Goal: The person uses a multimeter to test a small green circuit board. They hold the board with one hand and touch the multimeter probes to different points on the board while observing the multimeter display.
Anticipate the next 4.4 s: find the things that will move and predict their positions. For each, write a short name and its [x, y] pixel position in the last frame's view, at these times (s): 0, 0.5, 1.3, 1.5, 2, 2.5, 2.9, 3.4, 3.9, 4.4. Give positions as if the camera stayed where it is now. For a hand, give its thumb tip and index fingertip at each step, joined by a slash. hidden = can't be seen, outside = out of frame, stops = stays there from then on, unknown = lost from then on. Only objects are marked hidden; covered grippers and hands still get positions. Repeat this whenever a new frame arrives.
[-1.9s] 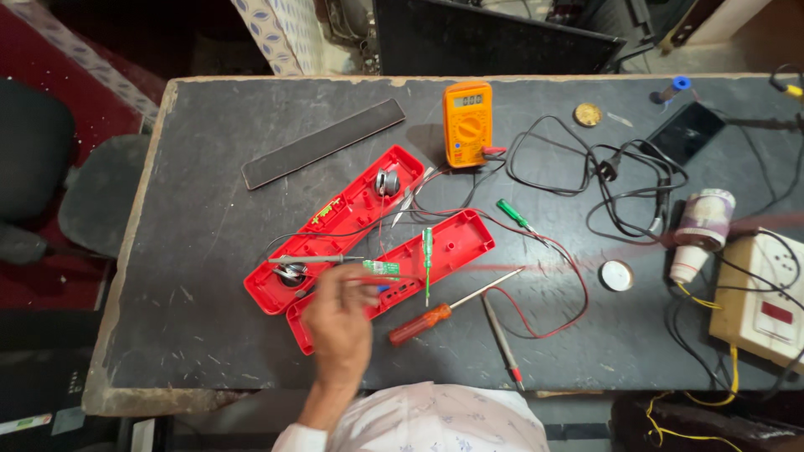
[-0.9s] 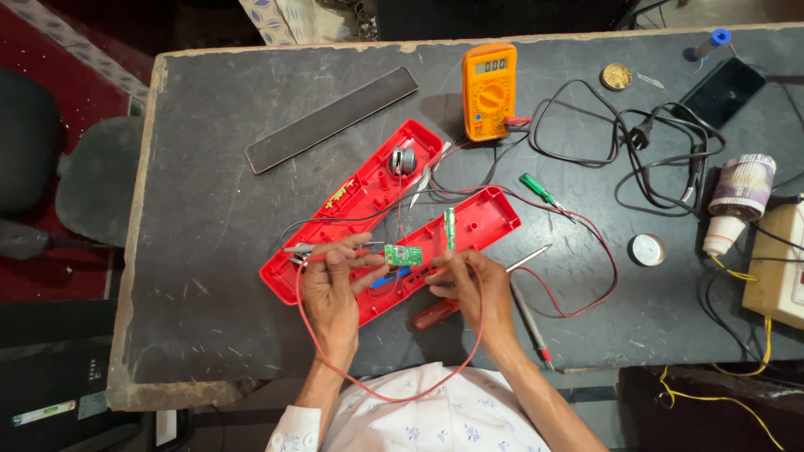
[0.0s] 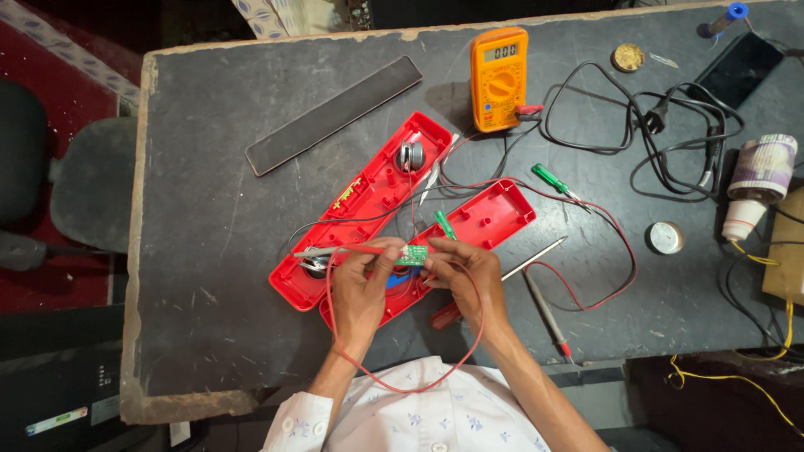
loose red test lead with probe: [407, 390] [408, 385] [417, 378] [422, 377] [429, 380] stops
blue cylindrical battery: [398, 279] [403, 272] [402, 272] [404, 270] [408, 270] [411, 268] [415, 266] [413, 265] [416, 265] hidden
left hand: [393, 250]/[399, 245] [398, 265]/[390, 251] [402, 253]/[399, 243] [402, 250]/[401, 243] [403, 247]/[404, 240] [405, 248]/[408, 240] [403, 246]/[407, 239] [402, 247]/[405, 238] [404, 249]/[407, 239] [410, 254]/[409, 242]
right hand: [429, 262]/[430, 241] [427, 265]/[424, 253] [430, 261]/[425, 249] [433, 260]/[425, 249] [436, 258]/[426, 250] [435, 261]/[425, 255] [446, 259]/[440, 248] [438, 261]/[442, 247] [449, 248]/[447, 243] [451, 249]/[448, 242]

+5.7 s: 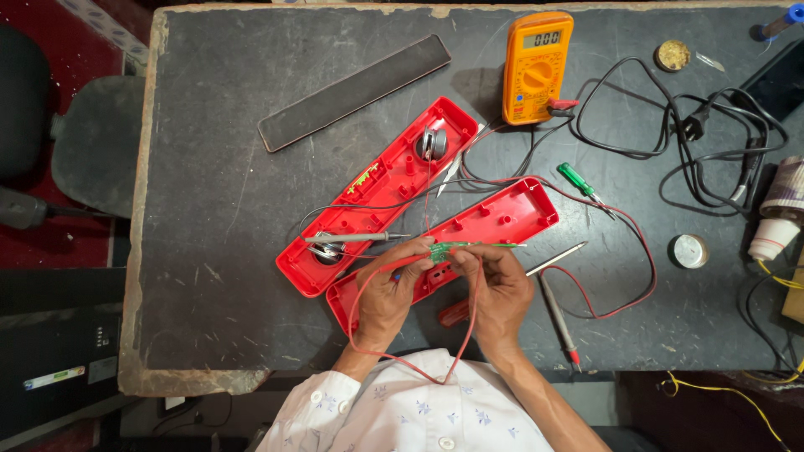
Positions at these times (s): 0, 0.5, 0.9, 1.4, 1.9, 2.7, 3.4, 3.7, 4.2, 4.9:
left hand: [430, 263]/[425, 244] [432, 267]/[428, 248] [433, 268]/[428, 252] stops

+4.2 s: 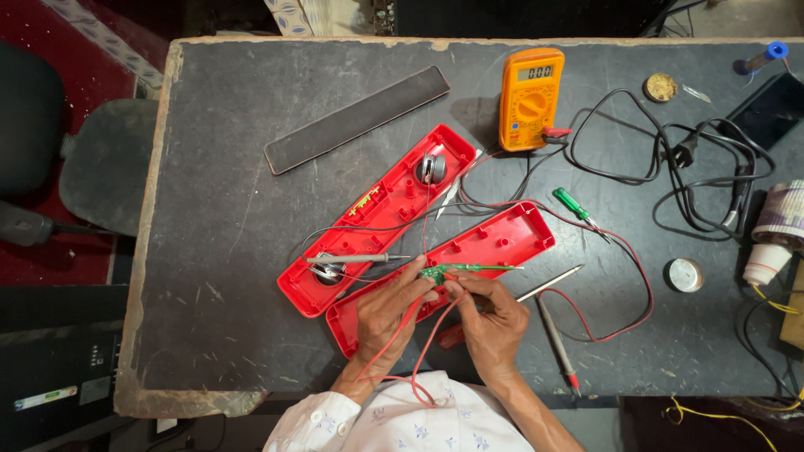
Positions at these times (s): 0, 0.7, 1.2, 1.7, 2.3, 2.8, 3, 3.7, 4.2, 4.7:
left hand: [431, 295]/[428, 279] [430, 292]/[429, 277] [429, 291]/[430, 276] [430, 292]/[431, 275] [432, 293]/[431, 276] [421, 285]/[419, 271] [412, 280]/[412, 265] stops

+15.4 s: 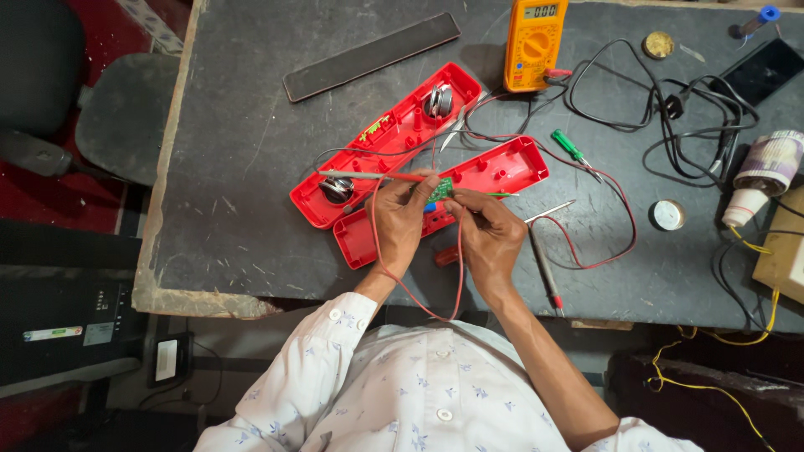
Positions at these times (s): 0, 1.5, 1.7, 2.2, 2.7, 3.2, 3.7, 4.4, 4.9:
small green circuit board: [441, 190] [433, 185] [434, 181] [426, 181] [434, 186] [431, 189] [428, 190] stops
loose red test lead with probe: [442, 319] [428, 310] [425, 310] [416, 303] [415, 298] [411, 298] [415, 293] [419, 293] [420, 296]
left hand: [433, 181]/[432, 174] [411, 162]/[420, 166] [406, 163]/[418, 165] [374, 169]/[385, 164] [415, 184]/[414, 177] [421, 204]/[419, 177] [422, 207]/[418, 174] [423, 208]/[412, 166] [424, 213]/[416, 184]
right hand: [451, 205]/[456, 197] [495, 179]/[486, 172] [472, 181]/[464, 174] [450, 190]/[448, 180] [453, 192]/[453, 186] [452, 193]/[454, 181] [454, 194]/[457, 176] [455, 195]/[458, 177] [464, 191]/[459, 179]

